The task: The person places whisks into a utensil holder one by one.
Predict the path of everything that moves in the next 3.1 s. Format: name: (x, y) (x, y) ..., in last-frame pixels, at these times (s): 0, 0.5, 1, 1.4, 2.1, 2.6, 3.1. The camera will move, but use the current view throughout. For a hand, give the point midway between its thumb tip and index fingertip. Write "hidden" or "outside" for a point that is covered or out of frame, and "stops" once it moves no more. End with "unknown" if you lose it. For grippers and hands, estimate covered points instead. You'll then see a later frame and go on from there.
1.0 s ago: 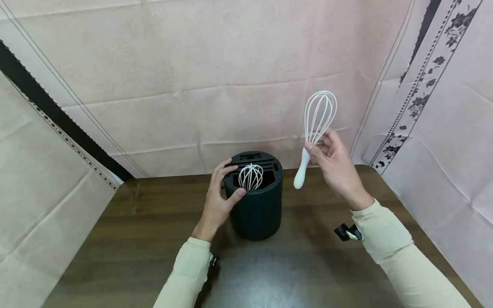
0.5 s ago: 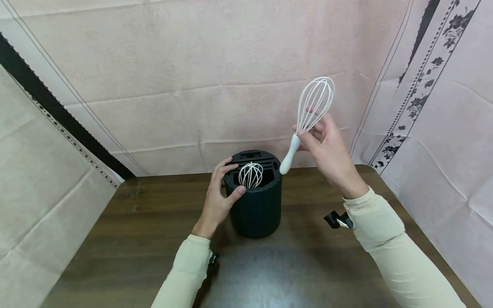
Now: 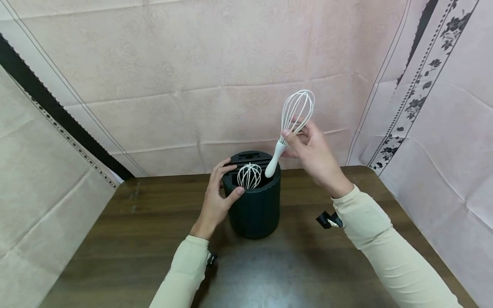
white wire whisk: (296, 115) (283, 137) (273, 155) (273, 158) (270, 157) (264, 165) (262, 171)
white wire whisk: (249, 176) (249, 176) (249, 176) (249, 176) (241, 173) stops
right hand: (286, 123) (281, 135) (271, 150) (271, 152) (266, 151) (258, 160) (258, 169)

